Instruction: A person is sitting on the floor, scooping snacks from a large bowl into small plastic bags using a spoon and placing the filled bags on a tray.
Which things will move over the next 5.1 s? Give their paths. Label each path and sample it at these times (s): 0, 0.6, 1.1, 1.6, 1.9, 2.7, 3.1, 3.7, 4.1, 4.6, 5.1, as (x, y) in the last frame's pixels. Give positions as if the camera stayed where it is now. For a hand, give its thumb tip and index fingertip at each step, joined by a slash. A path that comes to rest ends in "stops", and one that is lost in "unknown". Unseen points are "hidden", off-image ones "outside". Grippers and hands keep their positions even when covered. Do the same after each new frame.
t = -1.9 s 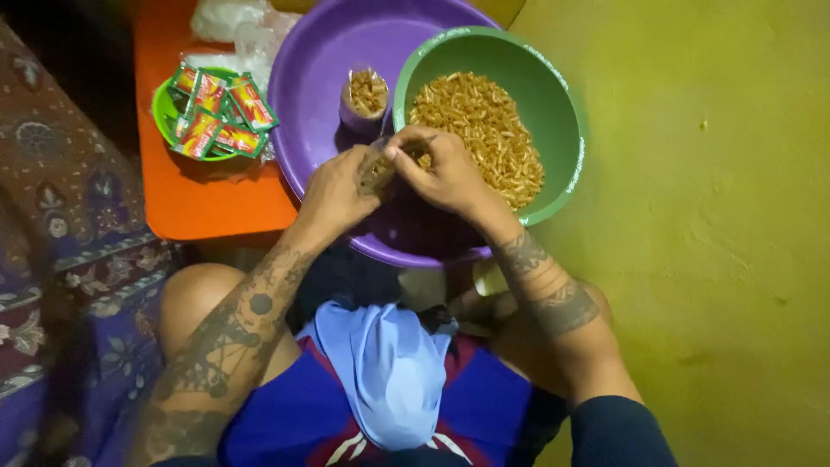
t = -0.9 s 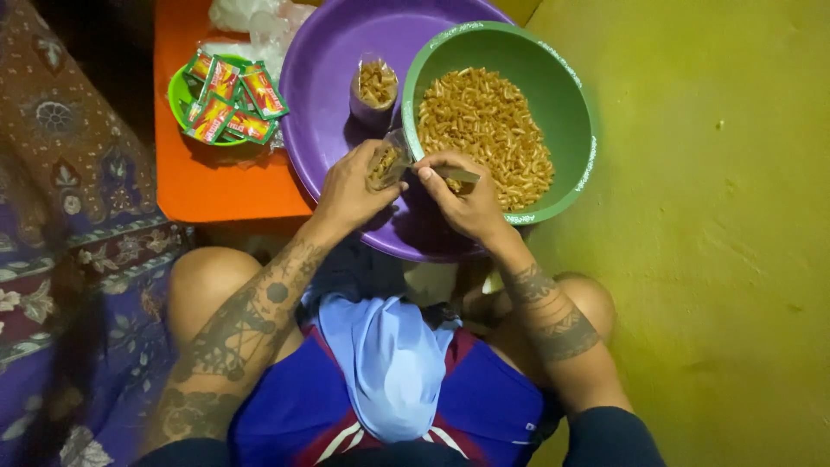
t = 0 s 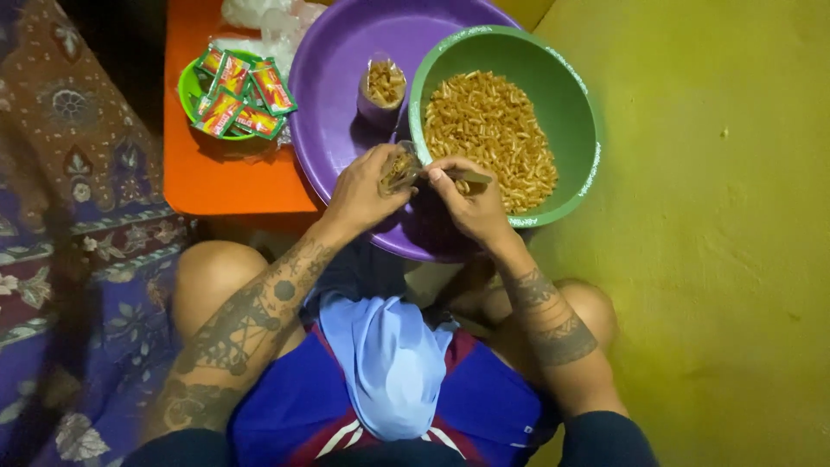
metal spoon: (456, 175) (453, 175) (461, 161) (495, 133) (489, 141) (468, 151) (468, 145) (484, 136) (485, 139) (490, 141) (457, 149)
small clear snack bag: (399, 170) (402, 172) (399, 166) (388, 157) (390, 157) (408, 170) (403, 173) (407, 180) (384, 151) (392, 163) (406, 171)
left hand: (407, 195)/(402, 154) (410, 196)/(403, 156) (396, 205)/(397, 143) (393, 190)/(381, 131) (393, 195)/(382, 133) (402, 206)/(398, 162) (402, 203)/(397, 158) (400, 207)/(405, 159) (396, 185)/(379, 142) (398, 196)/(393, 149) (406, 205)/(401, 164)
right hand: (431, 173)/(426, 172) (441, 169)/(434, 169) (456, 158)/(450, 156) (511, 129)/(496, 127) (513, 131)/(498, 132) (491, 143)/(473, 142) (503, 144)/(474, 136) (525, 130)/(499, 123) (502, 134)/(483, 135) (528, 124)/(503, 132) (486, 140)/(462, 136)

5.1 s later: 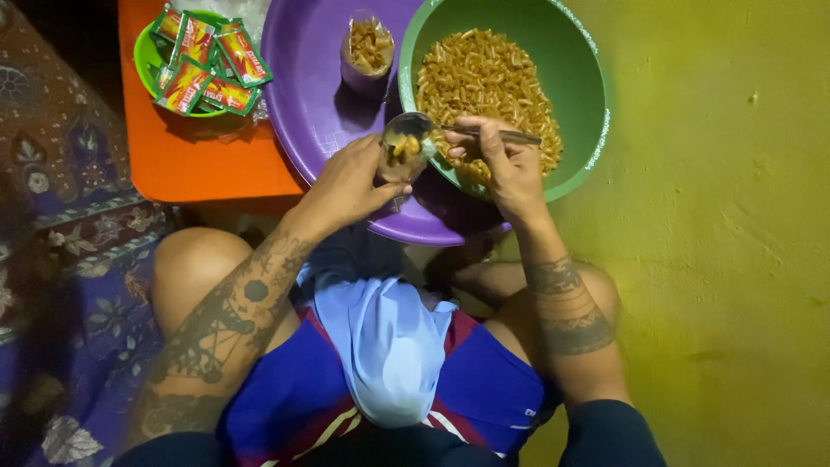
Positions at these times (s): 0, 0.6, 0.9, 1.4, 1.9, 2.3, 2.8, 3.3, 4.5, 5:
metal spoon: (456, 131) (454, 172) (462, 170) (457, 170) (463, 173) (458, 166) (462, 162) (459, 154) (452, 170) (497, 120)
small clear snack bag: (402, 156) (395, 156) (397, 155) (394, 155) (393, 154) (396, 152) (401, 155) (399, 155) (390, 156) (381, 132)
left hand: (403, 192)/(397, 149) (394, 193)/(389, 137) (395, 193)/(390, 137) (396, 192)/(387, 125) (390, 186)/(384, 116) (397, 183)/(402, 133) (403, 158)/(399, 150) (386, 145)/(385, 123) (394, 179)/(386, 104) (394, 159)/(365, 106)
right hand: (487, 121)/(461, 116) (435, 169)/(422, 168) (441, 167)/(426, 162) (438, 169)/(425, 165) (445, 166)/(432, 165) (437, 166)/(425, 162) (438, 162)/(427, 156) (462, 154)/(448, 148) (430, 167)/(417, 160) (502, 117)/(491, 113)

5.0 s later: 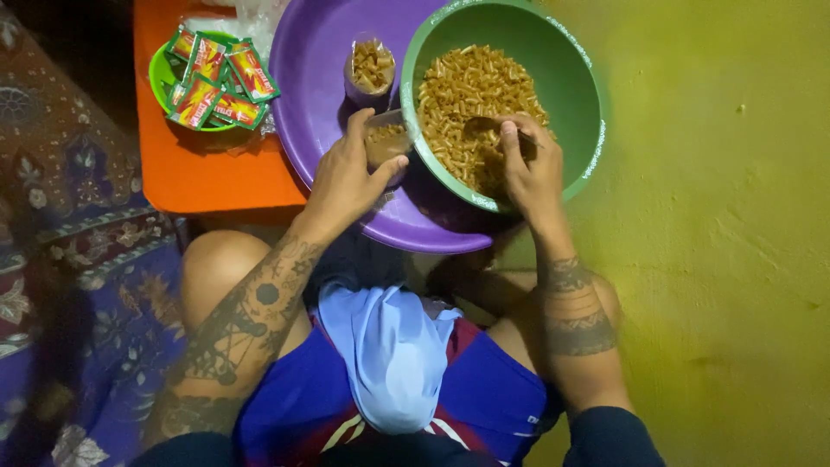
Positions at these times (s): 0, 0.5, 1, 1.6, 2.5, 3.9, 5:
metal spoon: (499, 127) (496, 136) (494, 136) (483, 136) (465, 187) (468, 178) (503, 168)
small clear snack bag: (386, 140) (394, 153) (415, 186) (407, 172) (398, 161) (398, 160) (424, 196)
left hand: (398, 166)/(371, 115) (401, 193)/(377, 124) (408, 221)/(402, 186) (402, 206)/(397, 163) (400, 199)/(397, 145) (390, 201)/(383, 127) (405, 221)/(415, 164)
right hand: (504, 124)/(493, 121) (523, 113)/(498, 129) (526, 114)/(496, 129) (527, 132)/(487, 130) (447, 182)/(428, 174) (451, 168)/(431, 165) (528, 161)/(511, 120)

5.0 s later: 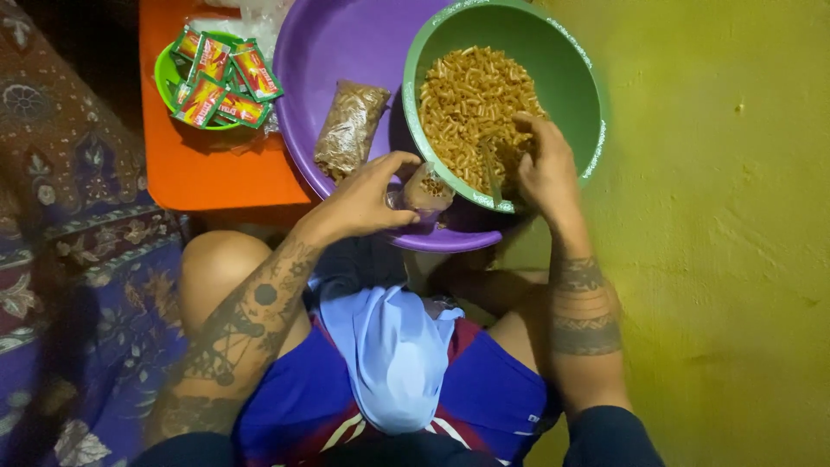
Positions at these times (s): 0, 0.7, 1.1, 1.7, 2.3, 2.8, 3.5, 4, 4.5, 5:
small clear snack bag: (427, 195) (445, 192) (445, 192) (445, 192) (445, 192) (445, 192) (445, 192) (445, 192) (445, 192) (441, 201)
small clear snack bag: (350, 128) (350, 128) (364, 126) (372, 115) (372, 117) (372, 94) (374, 77) (378, 79) (388, 67) (392, 75)
left hand: (407, 219)/(417, 162) (336, 161)/(329, 144) (335, 152)/(334, 147) (356, 124)/(357, 123) (351, 92)/(351, 90) (355, 77)/(345, 71) (348, 56)/(340, 44) (380, 124)/(367, 51) (387, 108)/(375, 60) (396, 127)/(381, 52)
right hand: (530, 160)/(514, 119) (380, 207)/(374, 166) (362, 185)/(378, 163) (366, 151)/(376, 147) (375, 114)/(377, 110) (377, 89)/(385, 92) (396, 68)/(391, 70) (403, 61)/(398, 64) (440, 75)/(433, 62) (438, 222)/(451, 176)

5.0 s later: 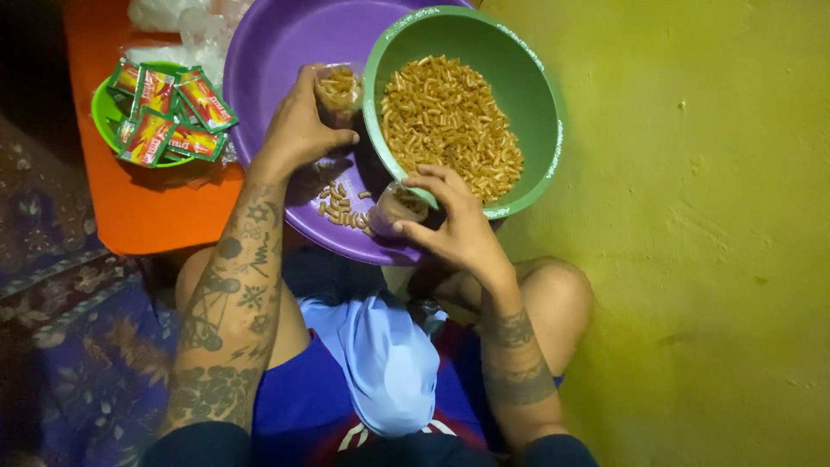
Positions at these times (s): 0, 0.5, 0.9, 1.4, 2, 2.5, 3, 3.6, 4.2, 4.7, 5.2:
small clear snack bag: (397, 210) (397, 208) (397, 201) (354, 163) (288, 111) (286, 113) (291, 115) (284, 110) (290, 111) (296, 113) (301, 115)
left hand: (350, 143)/(326, 71) (338, 144)/(306, 72) (357, 173)/(335, 131) (378, 207)/(350, 177) (318, 143)/(291, 106) (318, 144)/(292, 103) (336, 145)/(295, 107) (337, 137)/(287, 105) (332, 137)/(284, 99) (328, 145)/(298, 109) (329, 150)/(295, 105)
right hand: (399, 230)/(406, 185) (407, 215)/(411, 198) (413, 195)/(406, 194) (366, 167)/(356, 166) (411, 230)/(423, 222) (344, 221)/(348, 168) (316, 213)/(317, 198) (334, 192)/(357, 202) (373, 170)/(380, 208) (427, 140)/(424, 121) (359, 221)/(364, 158)

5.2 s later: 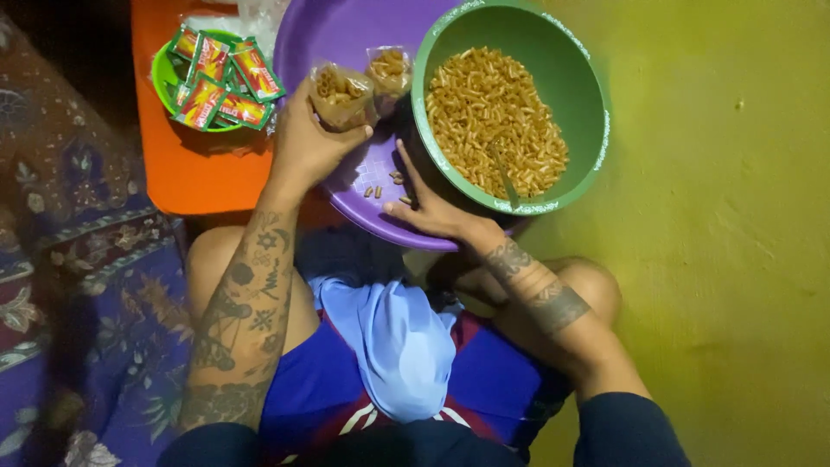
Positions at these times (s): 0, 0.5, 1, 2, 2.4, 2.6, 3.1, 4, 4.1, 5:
small clear snack bag: (341, 96) (344, 94) (347, 94) (360, 107) (364, 107) (365, 107) (363, 103) (369, 107) (368, 104) (365, 87)
small clear snack bag: (388, 74) (388, 74) (388, 74) (388, 74) (376, 60) (371, 63) (372, 46) (395, 35) (388, 31) (388, 31)
left hand: (364, 134)/(334, 87) (368, 131)/(335, 82) (371, 130)/(338, 83) (375, 144)/(353, 99) (369, 144)/(346, 117) (366, 142)/(346, 116) (366, 139)/(348, 104) (367, 144)/(353, 99) (365, 141)/(349, 96) (379, 120)/(349, 91)
right hand: (388, 208)/(397, 144) (359, 198)/(356, 185) (371, 180)/(378, 187) (462, 74)/(467, 84) (380, 82)/(380, 56) (386, 68)/(376, 61) (398, 22)/(397, 28) (439, 3)/(439, 15) (448, 13)/(453, 15) (512, 173)/(486, 153)

